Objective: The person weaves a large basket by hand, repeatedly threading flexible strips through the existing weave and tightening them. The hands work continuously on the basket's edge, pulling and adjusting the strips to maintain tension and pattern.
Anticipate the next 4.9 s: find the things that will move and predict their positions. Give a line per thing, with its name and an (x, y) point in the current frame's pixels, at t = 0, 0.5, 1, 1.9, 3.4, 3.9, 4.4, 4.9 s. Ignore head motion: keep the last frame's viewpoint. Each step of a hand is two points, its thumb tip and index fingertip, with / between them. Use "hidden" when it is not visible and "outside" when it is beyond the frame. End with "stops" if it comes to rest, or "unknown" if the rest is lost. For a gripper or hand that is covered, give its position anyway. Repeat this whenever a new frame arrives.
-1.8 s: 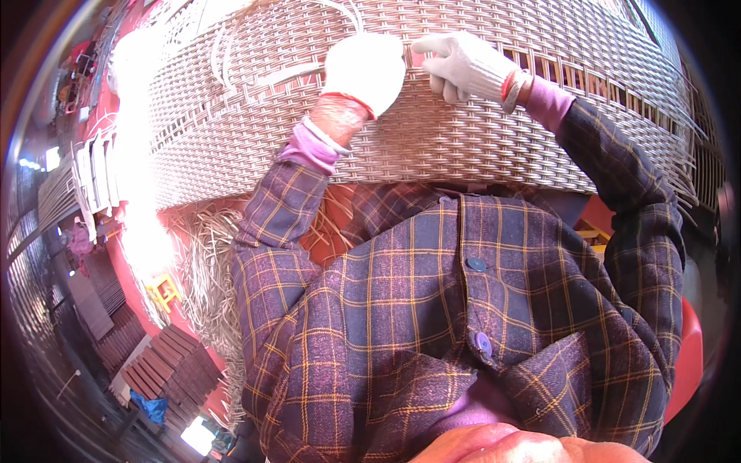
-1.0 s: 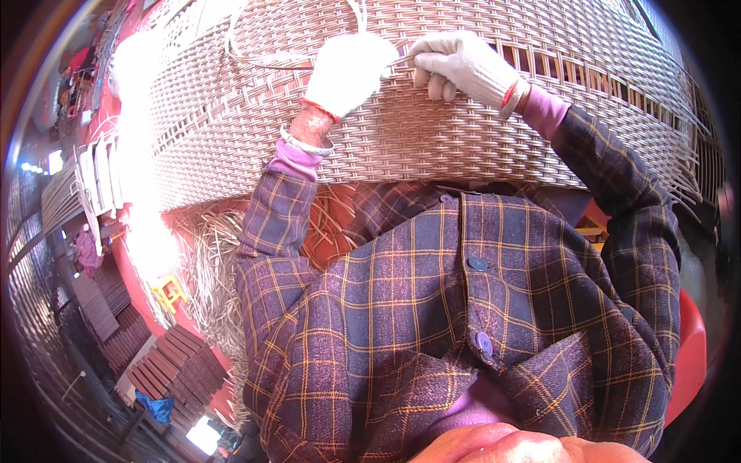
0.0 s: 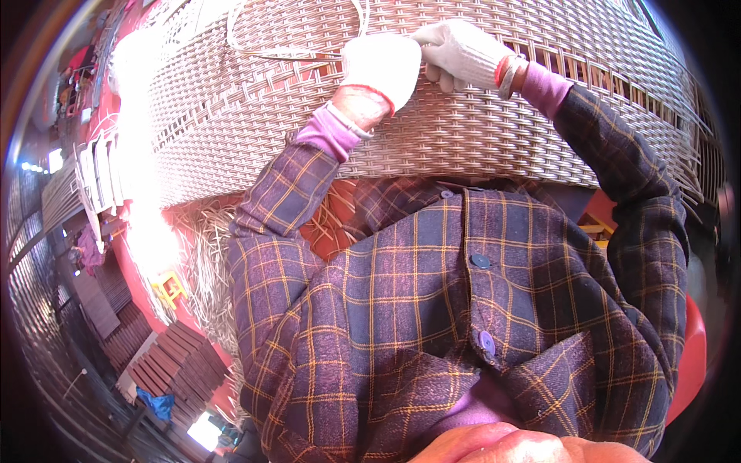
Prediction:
pair of long flexible rattan strips: (287, 54) (279, 64) (302, 69) (297, 68) (300, 71) (303, 69) (318, 69) (305, 73)
left hand: (407, 59)/(402, 55) (397, 55)/(398, 50) (433, 63)/(447, 49) (434, 49)/(433, 39) (459, 52)/(451, 47) (460, 56)/(460, 49) (515, 54)/(515, 53) (497, 57)/(494, 51)
right hand: (424, 47)/(407, 47) (414, 49)/(426, 62) (471, 50)/(463, 55) (449, 43)/(447, 50) (486, 55)/(469, 52) (470, 51)/(477, 58) (544, 65)/(543, 64) (511, 66)/(496, 51)

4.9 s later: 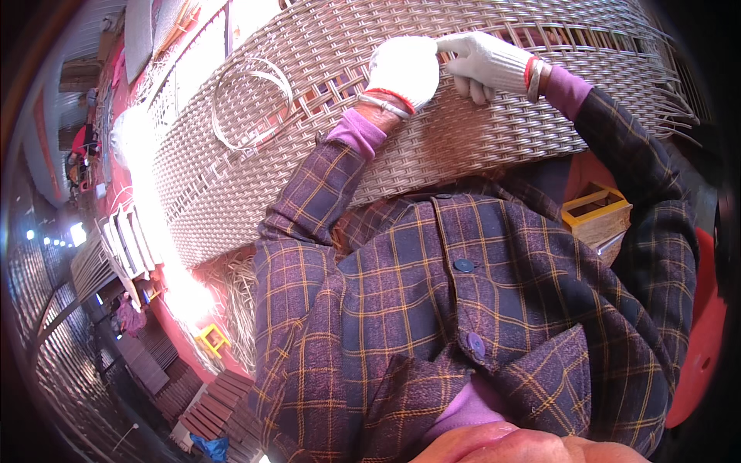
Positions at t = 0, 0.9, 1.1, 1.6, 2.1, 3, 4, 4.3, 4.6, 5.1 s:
pair of long flexible rattan strips: (269, 133) (269, 129) (279, 123) (272, 126) (275, 127) (276, 125) (279, 109) (274, 117) (278, 113) (420, 51)
left hand: (433, 59)/(430, 53) (418, 48)/(415, 41) (459, 29)/(459, 23) (442, 46)/(432, 46) (446, 50)/(434, 47) (439, 57)/(430, 48) (184, 135)/(177, 117) (189, 97)/(169, 64) (219, 88)/(208, 61) (247, 110)/(241, 95)
right hand: (449, 62)/(435, 51) (452, 45)/(453, 49) (528, 33)/(528, 38) (475, 53)/(466, 43) (474, 54)/(460, 40) (444, 41)/(452, 53) (510, 43)/(516, 53) (493, 42)/(478, 34) (460, 47)/(464, 52) unknown

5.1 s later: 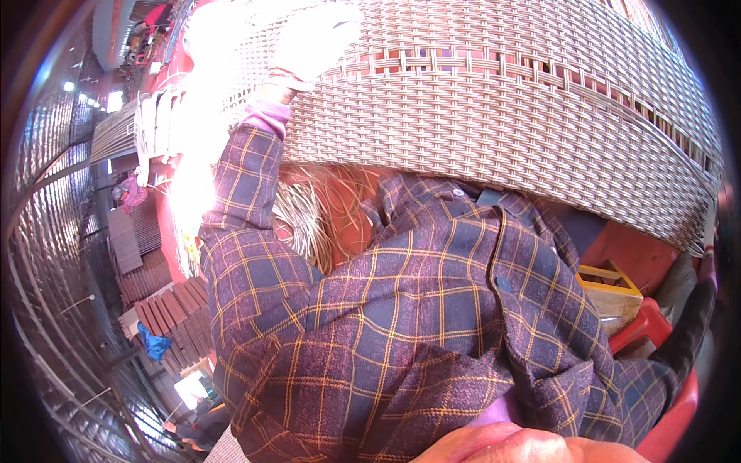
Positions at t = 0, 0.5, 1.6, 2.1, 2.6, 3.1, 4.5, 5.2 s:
pair of long flexible rattan strips: (532, 68) (648, 121) (648, 121) (648, 121) (648, 121) (648, 121) (631, 169) (640, 139)
left hand: (357, 34)/(357, 19) (407, 69)/(407, 58) (462, 86)/(459, 57) (477, 72)/(457, 70) (553, 79)/(541, 70) (557, 60)/(549, 57) (603, 105)/(605, 93) (596, 101)/(591, 83)

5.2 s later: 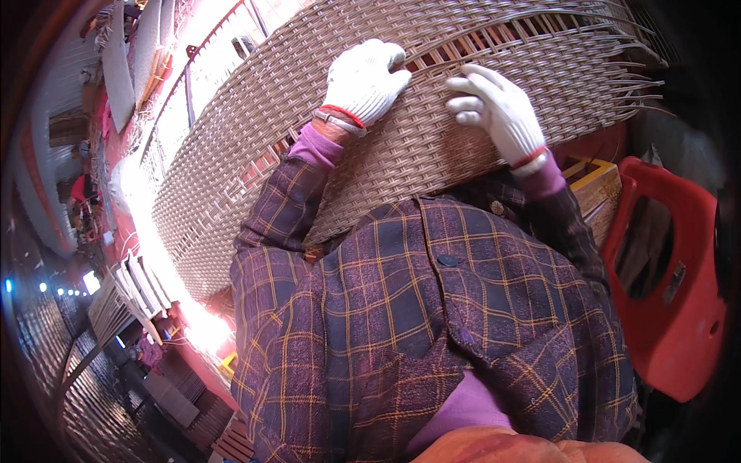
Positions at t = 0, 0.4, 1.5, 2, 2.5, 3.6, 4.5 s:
pair of long flexible rattan strips: (498, 49) (507, 36) (464, 73) (403, 163) (405, 172) (406, 181) (391, 202)
left hand: (410, 72)/(399, 58) (422, 70)/(413, 59) (395, 132)/(397, 131) (421, 48)/(425, 49) (441, 58)/(443, 63) (441, 49)/(451, 46) (444, 90)/(437, 87)
right hand: (479, 73)/(461, 64) (472, 62)/(450, 53) (563, 26)/(532, 10) (430, 65)/(401, 77) (427, 85)/(396, 96) (425, 93)/(397, 112) (461, 71)/(442, 71)

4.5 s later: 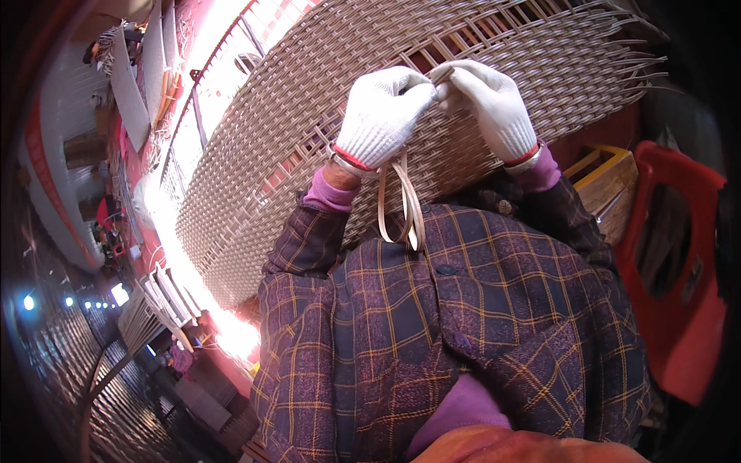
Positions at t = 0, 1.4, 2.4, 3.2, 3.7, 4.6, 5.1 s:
pair of long flexible rattan strips: (405, 206) (403, 184) (420, 146) (432, 150) (408, 144) (435, 149) (428, 163)
left hand: (438, 94)/(432, 91) (382, 90)/(376, 89) (406, 59)/(413, 44) (421, 68)/(413, 68) (457, 46)/(461, 35) (462, 45)/(448, 48) (448, 46)/(438, 36)
right hand: (454, 72)/(435, 74) (415, 74)/(401, 65) (429, 43)/(438, 53) (421, 54)/(422, 51) (484, 31)/(492, 42) (475, 50)/(458, 39) (462, 41)/(468, 40)

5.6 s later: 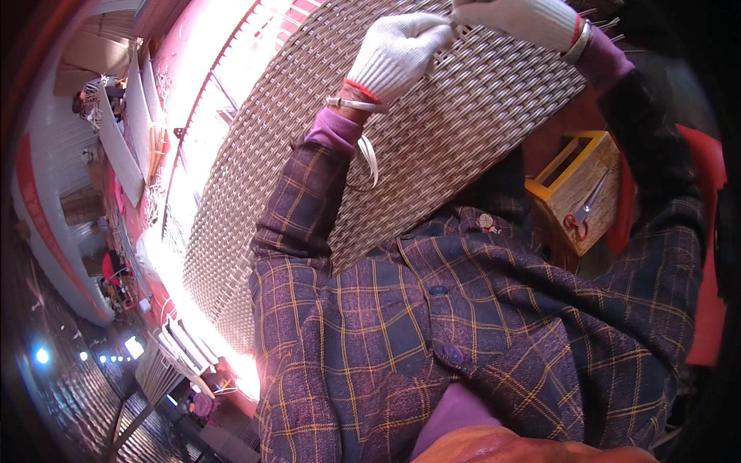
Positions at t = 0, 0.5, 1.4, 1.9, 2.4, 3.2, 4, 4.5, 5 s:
pair of long flexible rattan strips: (368, 156) (375, 167) (488, 2) (461, 21) (470, 10) (478, 7) (471, 9) (473, 4) outside
left hand: (447, 36)/(454, 34) (438, 48)/(426, 52) (487, 16)/(488, 14) (462, 27)/(450, 30) (448, 29)/(444, 21) (478, 6)/(467, 14) (469, 7)/(458, 9) (471, 14)/(463, 14) outside
right hand: (469, 15)/(471, 16) (451, 48)/(438, 48) outside/(506, 2) (476, 25)/(457, 20) outside (495, 8)/outside (484, 8)/(490, 13) outside outside

